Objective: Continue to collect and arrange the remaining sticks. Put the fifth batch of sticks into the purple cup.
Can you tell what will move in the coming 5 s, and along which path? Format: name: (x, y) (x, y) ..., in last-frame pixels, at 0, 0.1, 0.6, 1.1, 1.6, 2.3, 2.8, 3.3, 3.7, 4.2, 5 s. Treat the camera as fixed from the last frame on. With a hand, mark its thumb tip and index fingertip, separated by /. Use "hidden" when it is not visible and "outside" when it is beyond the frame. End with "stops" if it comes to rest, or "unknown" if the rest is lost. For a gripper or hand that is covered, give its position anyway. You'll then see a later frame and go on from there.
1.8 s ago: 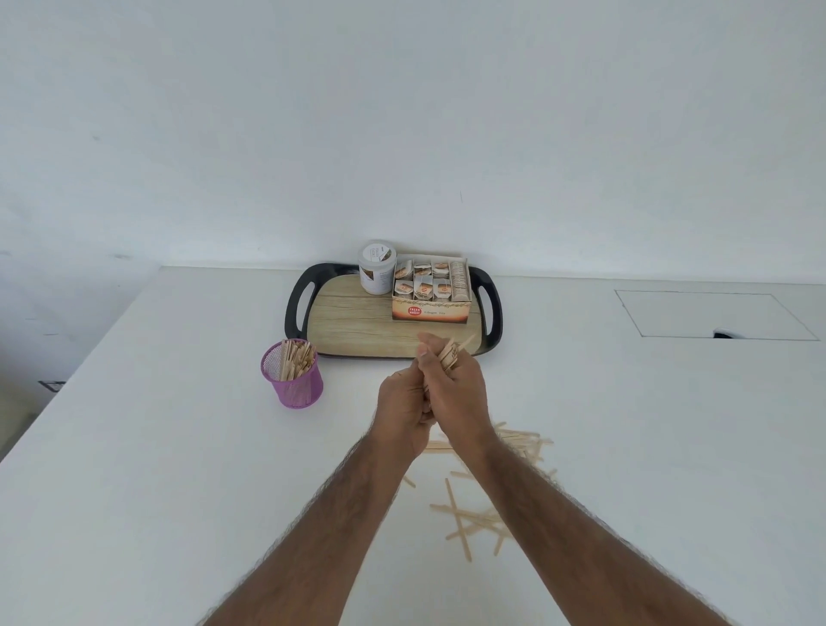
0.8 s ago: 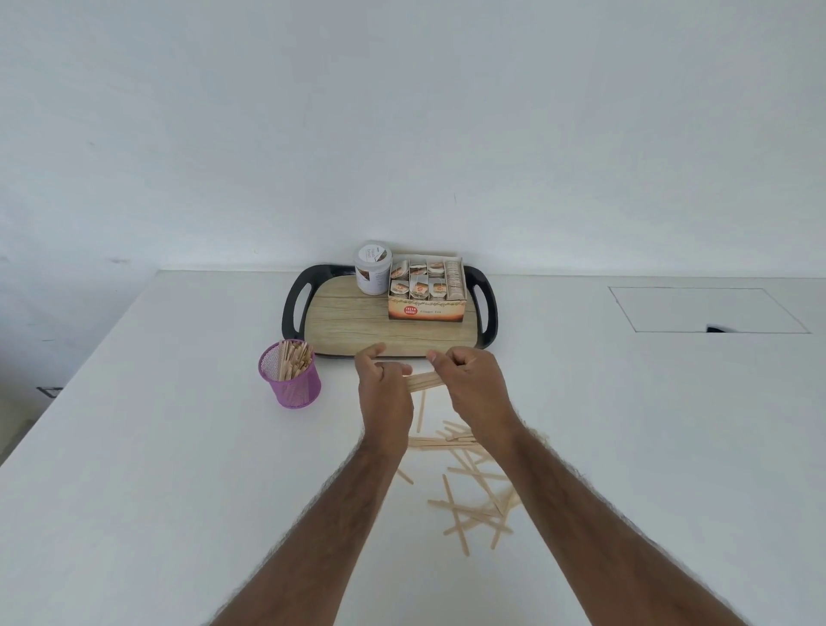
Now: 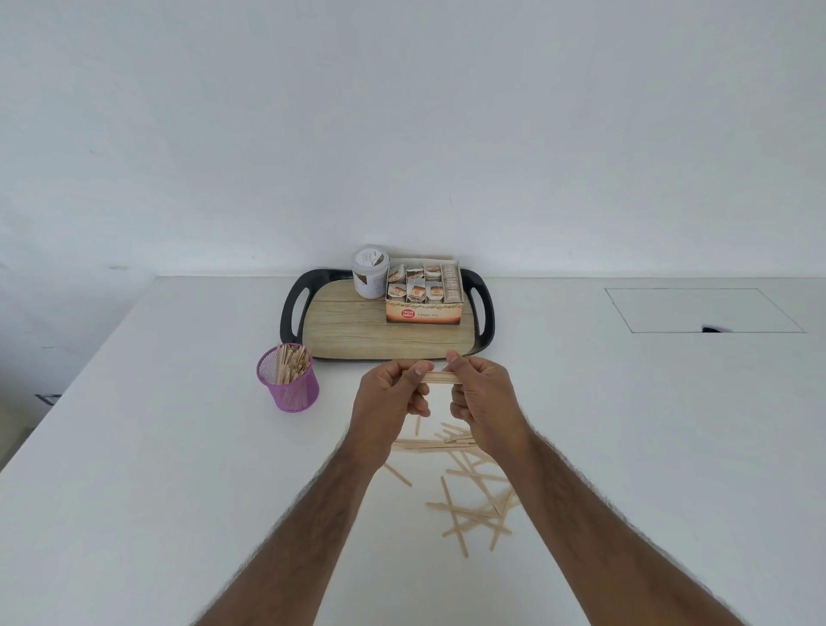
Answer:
bundle of wooden sticks: (439, 377) (438, 377) (434, 372) (435, 382) (271, 336) (289, 357) hidden hidden hidden hidden hidden
bundle of wooden sticks: hidden hidden hidden hidden (452, 443) (452, 443) (425, 438) (414, 440) (437, 457) (440, 460) (425, 463)
left hand: (425, 363)/(434, 369) (422, 364)/(424, 365) (414, 362)/(418, 360) (407, 372)/(412, 375) (236, 319)/(243, 320) (297, 352)/(282, 343) (403, 441)/(380, 407) (425, 467)/(392, 420) (428, 473)/(411, 424) (443, 498)/(423, 435) (429, 478)/(422, 420)
right hand: (449, 354)/(449, 375) (449, 354)/(449, 373) (449, 354)/(450, 372) (453, 356)/(439, 383) (490, 380)/(488, 407) (497, 440)/(519, 414) (452, 426)/(462, 398) (430, 433)/(420, 406) (468, 534)/(448, 442) (446, 482)/(445, 426) (427, 494)/(447, 458)

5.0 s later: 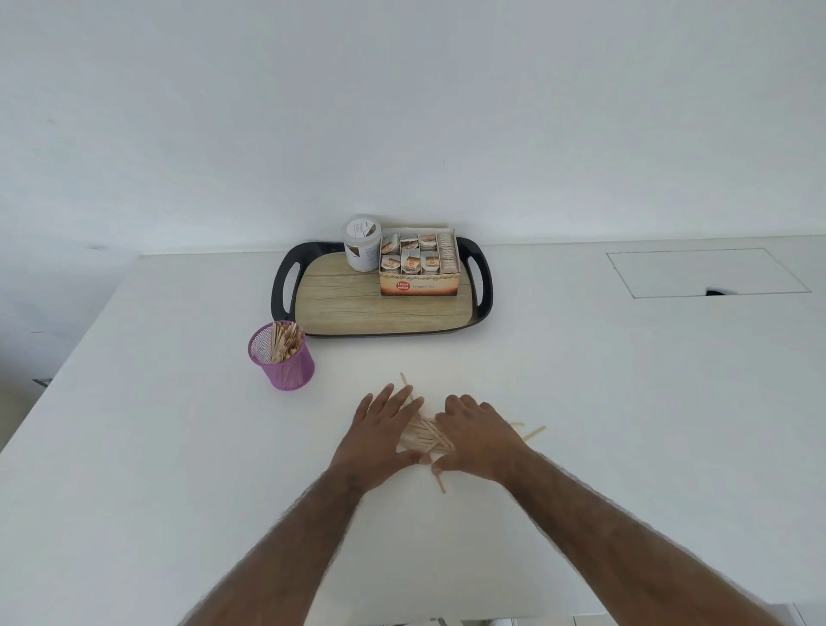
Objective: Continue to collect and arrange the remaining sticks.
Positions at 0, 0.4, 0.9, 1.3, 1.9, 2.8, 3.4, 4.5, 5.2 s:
bundle of wooden sticks: (425, 436) (425, 436) (430, 434) (424, 431) (419, 432) (415, 406) (411, 398) (459, 320) (430, 324)
left hand: (429, 452)/(420, 394) (423, 457)/(419, 403) (422, 433)/(417, 422) (421, 433)/(418, 423) (401, 427)/(408, 431) (364, 393)/(379, 390) (364, 370)/(378, 366) (406, 350)/(450, 341) (426, 312)/(447, 299)
right hand: (427, 467)/(447, 431) (429, 471)/(447, 431) (436, 437)/(444, 424) (444, 426)/(438, 424) (449, 427)/(436, 428) (442, 409)/(436, 416) (441, 402)/(422, 404) (435, 269)/(446, 303) (408, 295)/(392, 293)

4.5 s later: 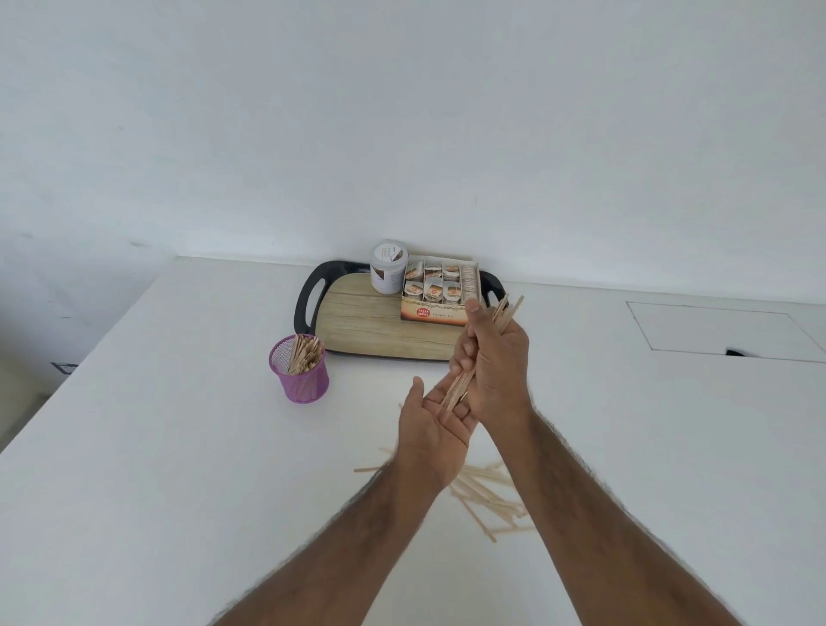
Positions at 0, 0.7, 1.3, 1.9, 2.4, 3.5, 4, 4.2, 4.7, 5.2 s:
bundle of wooden sticks: (480, 354) (451, 354) (454, 382) (438, 391) (451, 390) (430, 394) (438, 390) (439, 393) (435, 383) (443, 381)
left hand: (424, 377)/(468, 373) (449, 342)/(470, 332) (433, 362)/(428, 391) (417, 377)/(436, 368) (435, 362)/(443, 386) (395, 343)/(429, 366) (422, 366)/(437, 378) (418, 371)/(435, 373) (422, 356)/(430, 382) (423, 370)/(425, 378)
right hand: (463, 303)/(471, 336) (435, 324)/(419, 321) (485, 335)/(469, 345) (446, 361)/(463, 396) (467, 363)/(477, 400) (457, 364)/(456, 392) (454, 369)/(449, 390) (453, 379)/(444, 392) (454, 377)/(448, 381) (467, 379)/(459, 377)

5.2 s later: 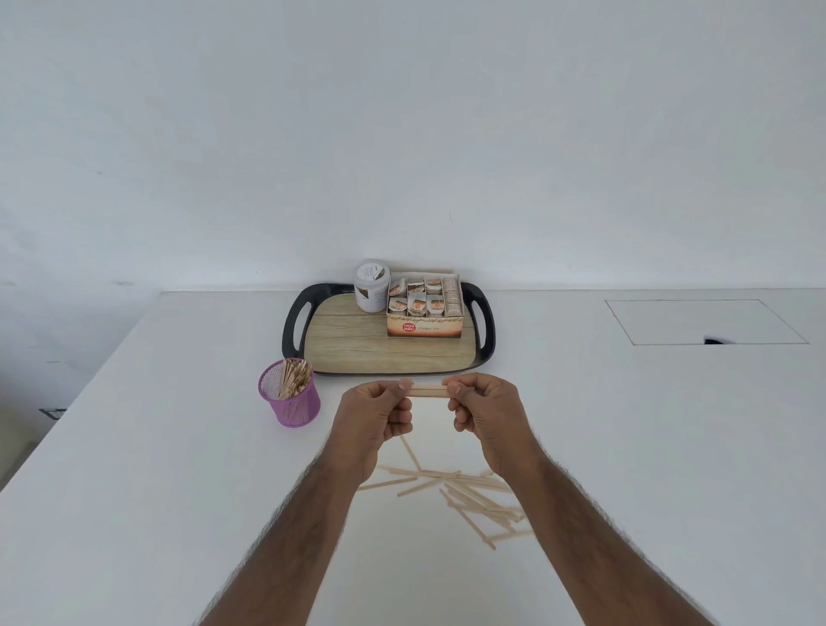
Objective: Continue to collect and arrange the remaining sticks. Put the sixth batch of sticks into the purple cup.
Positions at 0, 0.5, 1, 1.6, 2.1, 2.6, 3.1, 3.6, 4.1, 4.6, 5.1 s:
bundle of wooden sticks: (429, 392) (382, 389) (244, 361) (293, 378) hidden hidden hidden hidden hidden hidden hidden
bundle of wooden sticks: (471, 493) (471, 493) (471, 493) (471, 493) (427, 480) (426, 480) (417, 471) (437, 477) (431, 476) (423, 479) (422, 483)
left hand: (408, 383)/(411, 391) (357, 380)/(360, 386) (224, 342)/(228, 353) (286, 356)/(279, 367) (401, 465)/(382, 431) (436, 504)/(402, 438) (416, 476)/(395, 419) (381, 501)/(351, 454) (440, 514)/(407, 450) (416, 479)/(417, 472) (412, 476)/(415, 484)
right hand: (452, 389)/(443, 387) (467, 391)/(466, 413) (493, 470)/(521, 445) (494, 466)/(518, 439) (455, 452)/(468, 428) (451, 475)/(442, 444) (426, 471)/(411, 439) (489, 494)/(507, 444) (463, 484)/(453, 435) (434, 490)/(437, 471) (449, 481)/(440, 483)

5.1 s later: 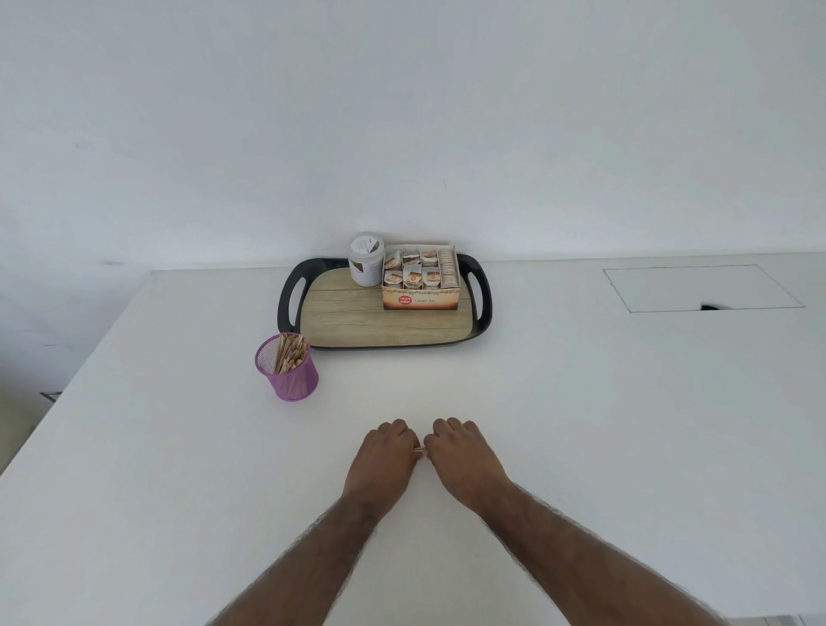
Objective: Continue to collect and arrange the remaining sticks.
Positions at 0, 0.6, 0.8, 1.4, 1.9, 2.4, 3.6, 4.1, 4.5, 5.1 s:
bundle of wooden sticks: (421, 450) (417, 451) (420, 445) (430, 432) (428, 405) (433, 353) (433, 381) (434, 384) (421, 390) (424, 386)
left hand: (411, 444)/(414, 452) (405, 445)/(407, 450) (407, 439)/(408, 445) (418, 431)/(422, 436) (427, 392)/(420, 369) (393, 370)/(443, 357) (421, 361)/(423, 392) (413, 359)/(424, 375) (389, 368)/(393, 338) (405, 356)/(409, 395)
right hand: (448, 448)/(438, 451) (445, 466)/(437, 464) (450, 463)/(439, 459) (433, 443)/(447, 441) (427, 401)/(446, 418) (402, 334)/(428, 371) (439, 342)/(437, 349) (451, 351)/(444, 379) (438, 375)/(430, 399) (441, 372)/(434, 385)

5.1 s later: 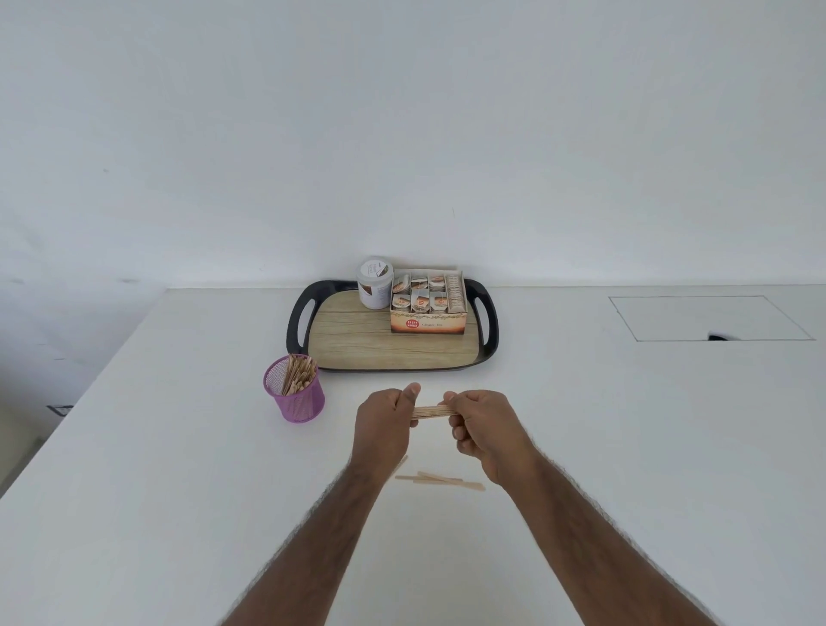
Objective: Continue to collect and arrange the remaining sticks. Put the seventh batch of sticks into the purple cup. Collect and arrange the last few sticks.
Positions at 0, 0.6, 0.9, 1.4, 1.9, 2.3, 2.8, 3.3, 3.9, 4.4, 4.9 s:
bundle of wooden sticks: (431, 412) (423, 414) (421, 418) (365, 369) (275, 367) (278, 383) hidden hidden hidden hidden hidden
small bunch of wooden sticks: (440, 480) (440, 480) (440, 480) (440, 480) (440, 480) (440, 480) (440, 480) (427, 499) (414, 488) stops
left hand: (412, 382)/(415, 421) (403, 384)/(405, 420) (400, 387)/(403, 426) (378, 478)/(360, 437) (380, 477)/(359, 439) (380, 478)/(360, 439) (382, 495)/(383, 486) (387, 469)/(390, 472) (406, 494)/(405, 481) (400, 482)/(401, 490) (399, 498)/(400, 510)
right hand: (447, 398)/(440, 412) (443, 411)/(440, 408) (443, 416)/(440, 412) (385, 352)/(371, 355) (291, 342)/(278, 348) (279, 363)/(281, 368) (422, 429)/(420, 428) (470, 506)/(457, 509) (449, 496)/(439, 500) (452, 512)/(442, 515) (449, 508)/(441, 511)

